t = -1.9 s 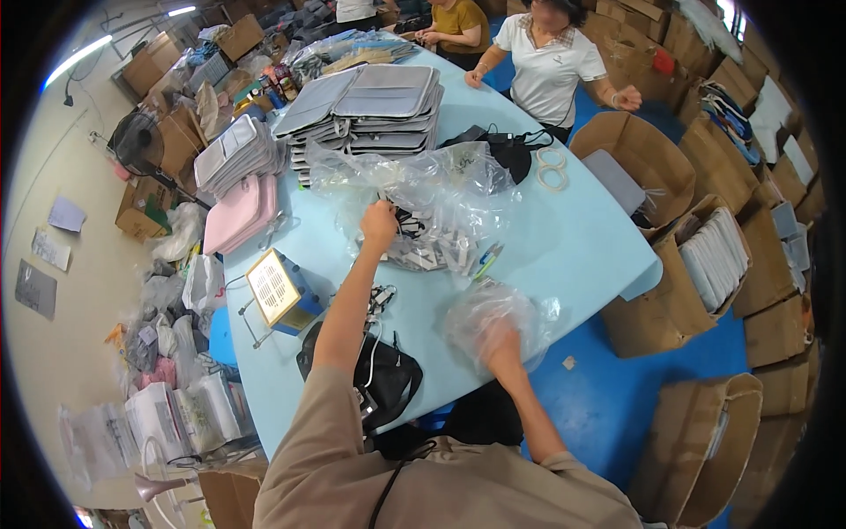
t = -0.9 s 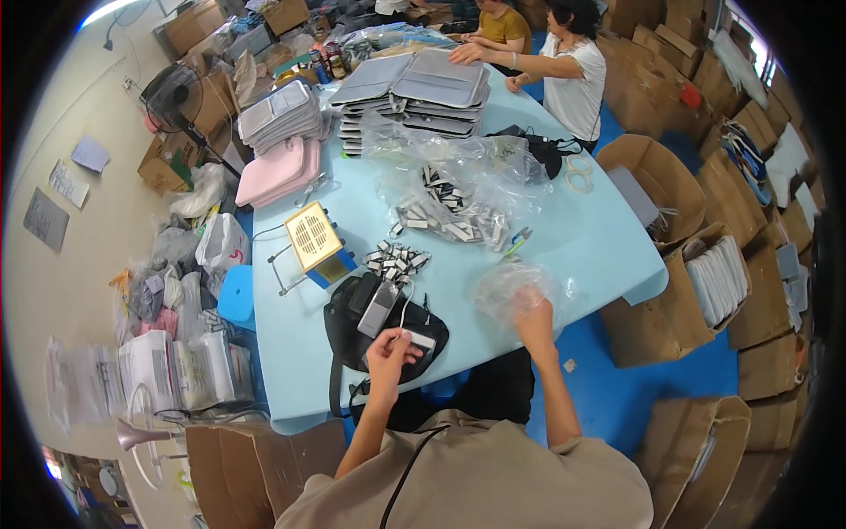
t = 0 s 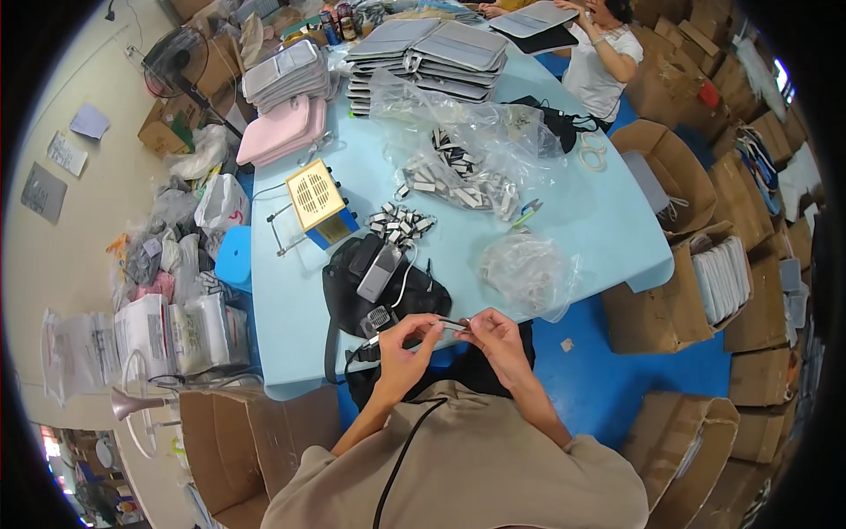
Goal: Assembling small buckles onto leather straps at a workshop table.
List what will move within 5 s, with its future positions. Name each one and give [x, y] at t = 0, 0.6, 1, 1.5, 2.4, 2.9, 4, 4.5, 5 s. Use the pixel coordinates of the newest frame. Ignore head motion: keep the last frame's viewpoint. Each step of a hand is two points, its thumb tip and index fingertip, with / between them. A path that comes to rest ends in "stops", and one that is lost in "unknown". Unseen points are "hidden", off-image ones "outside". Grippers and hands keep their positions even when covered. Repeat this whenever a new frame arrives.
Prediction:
short grey leather strap: [449, 324] [447, 330] [448, 334] [440, 330] [437, 335] [437, 335] [437, 337] [438, 332] [337, 281]
small metal buckle: [464, 324] [456, 329] [454, 334] [444, 334] [443, 334] [443, 335] [445, 338] [446, 333] [344, 281]
left hand: [440, 327]/[436, 319] [448, 337]/[450, 330] [450, 344]/[451, 329] [442, 335]/[428, 333] [441, 342]/[436, 328] [444, 341]/[442, 328] [441, 342]/[443, 329] [442, 339]/[444, 328] [337, 283]/[337, 273]
right hand: [476, 320]/[471, 326] [466, 325]/[458, 330] [460, 329]/[455, 334] [450, 334]/[443, 323] [449, 337]/[446, 327] [452, 338]/[450, 327] [450, 344]/[450, 334] [452, 340]/[455, 332] [468, 329]/[471, 322]

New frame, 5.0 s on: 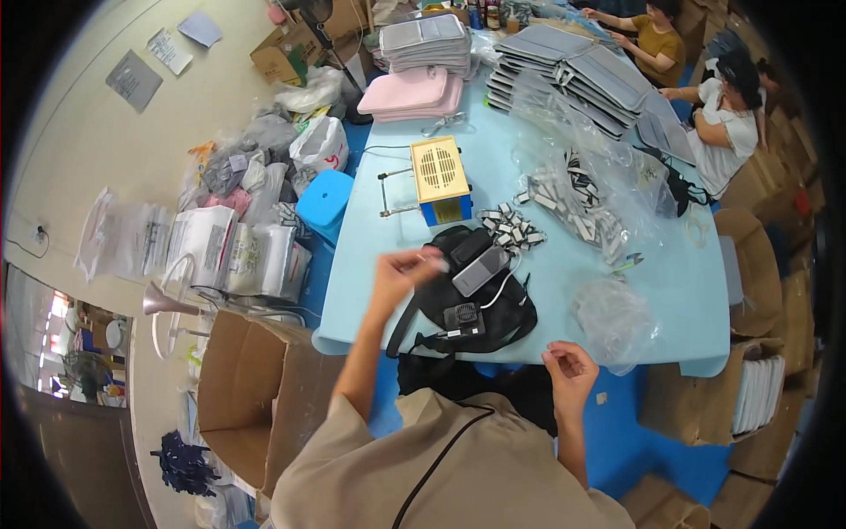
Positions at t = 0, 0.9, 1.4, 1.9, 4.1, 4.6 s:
short grey leather strap: [436, 263] [374, 196] [375, 198] [375, 199] [376, 200] [355, 199]
left hand: [436, 265]/[438, 255] [374, 193]/[375, 193] [373, 194]/[374, 194] [372, 195]/[374, 195] [374, 196]/[374, 195] [357, 200]/[355, 199]

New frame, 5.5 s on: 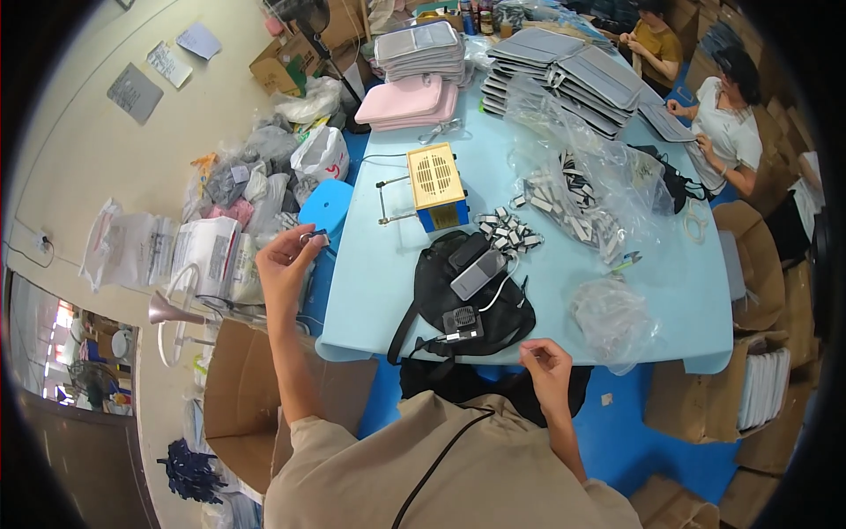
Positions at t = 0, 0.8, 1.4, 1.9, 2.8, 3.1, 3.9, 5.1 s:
short grey leather strap: [312, 235] [378, 256] [431, 294] [438, 292] [442, 291] [438, 276] [372, 192] [342, 195]
small metal buckle: [324, 235] [388, 262] [437, 296] [447, 294] [451, 293] [444, 278] hidden hidden
left hand: [317, 240]/[314, 226] [381, 264]/[380, 247] [429, 293]/[426, 278] [441, 296]/[438, 278] [446, 294]/[441, 277] [434, 281]/[433, 264] [374, 194]/[373, 189] [339, 198]/[340, 184]
right hand: [522, 350]/[523, 346] [502, 349]/[503, 345] [434, 311]/[456, 281] [449, 307]/[470, 286] [455, 305]/[478, 290] [461, 302]/[478, 292] [510, 357]/[514, 356] [512, 357]/[514, 358]

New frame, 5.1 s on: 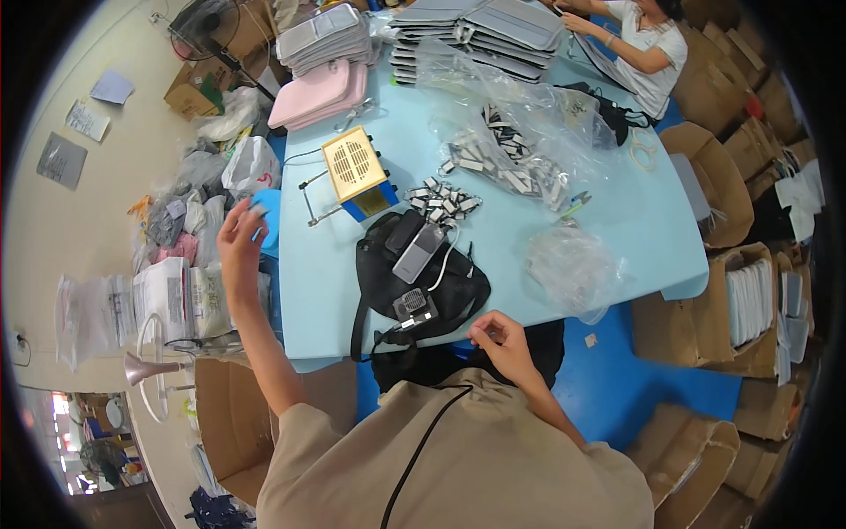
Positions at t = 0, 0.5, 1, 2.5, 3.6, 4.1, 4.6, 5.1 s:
short grey leather strap: [258, 212] [417, 205] hidden hidden hidden hidden hidden hidden
short grey leather strap: hidden hidden hidden [484, 133] [470, 299] [474, 305] stops
small metal buckle: hidden hidden hidden [572, 287] [483, 311] [485, 309] [481, 314] [477, 319]
left hand: [255, 216]/[253, 201] [415, 211]/[412, 197] [472, 158]/[473, 152] [486, 140]/[489, 132] [455, 293]/[458, 275] [459, 301]/[459, 285] [465, 307]/[466, 292] [457, 301]/[459, 297]
right hand: [473, 331]/[475, 331] [543, 309]/[542, 309] [564, 280]/[565, 266] [576, 288]/[580, 285] [484, 321]/[488, 306] [483, 320]/[492, 306] [483, 324]/[492, 311] [476, 329]/[485, 316]

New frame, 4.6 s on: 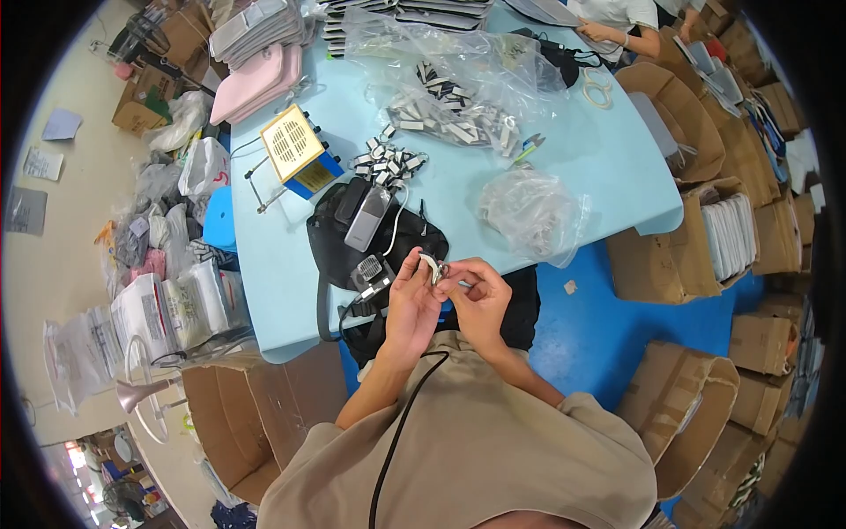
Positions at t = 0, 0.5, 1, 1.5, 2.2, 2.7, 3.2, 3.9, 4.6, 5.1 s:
short grey leather strap: [431, 266] [427, 265] [440, 275] [439, 273] [441, 291] [437, 293] [434, 286] [433, 289] [431, 280] [249, 196]
small metal buckle: [439, 270] [435, 276] [442, 276] [447, 275] [447, 291] [444, 293] [443, 287] [442, 288] [440, 279] hidden
left hand: [421, 265]/[421, 250] [412, 260]/[414, 256] [421, 270]/[423, 262] [421, 271]/[423, 257] [449, 302]/[443, 283] [441, 302]/[427, 291] [434, 294]/[430, 276] [440, 297]/[439, 280] [435, 290]/[434, 274] [247, 200]/[245, 194]
right hand: [442, 280]/[450, 266] [436, 286]/[443, 272] [451, 277]/[455, 264] [458, 276]/[453, 273] [450, 290]/[452, 281] [449, 294]/[453, 289] [448, 295]/[446, 277] [448, 294]/[447, 279] [446, 288]/[444, 279] [444, 286]/[441, 283]

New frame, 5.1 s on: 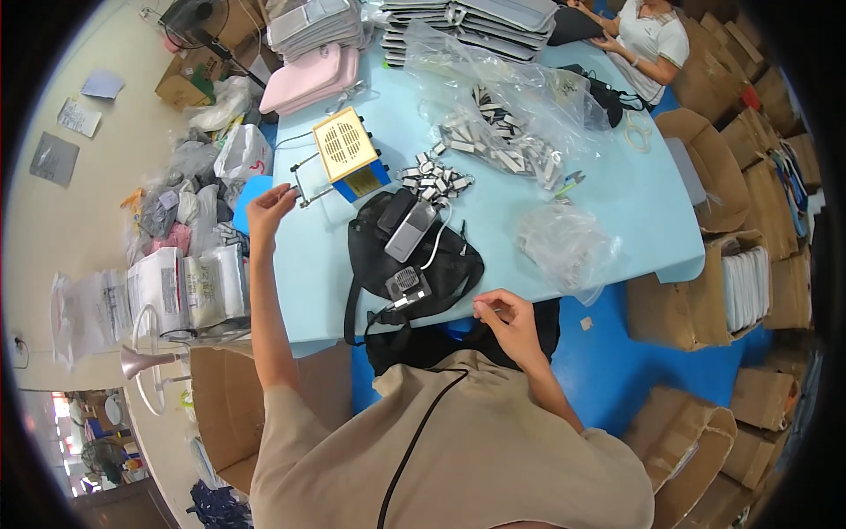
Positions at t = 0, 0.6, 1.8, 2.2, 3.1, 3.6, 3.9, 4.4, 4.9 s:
short grey leather strap: [293, 189] [295, 187] [297, 187] [297, 187] [295, 187] [297, 190] [278, 196] [287, 235] [323, 255]
small metal buckle: hidden hidden hidden hidden hidden hidden [285, 196] [297, 237] [334, 257]
left hand: [291, 193]/[289, 186] [291, 185]/[293, 184] [294, 186]/[294, 184] [293, 185]/[294, 184] [294, 185]/[295, 183] [294, 187]/[295, 184] [284, 193]/[282, 190] [291, 237]/[287, 224] [327, 260]/[317, 241]
right hand: [477, 307]/[475, 303] [480, 299]/[476, 298] [479, 302]/[476, 301] [479, 302]/[475, 300] [481, 302]/[477, 300] [479, 302]/[476, 300] [481, 302]/[477, 301] [458, 307]/[452, 305] [415, 296]/[414, 282]

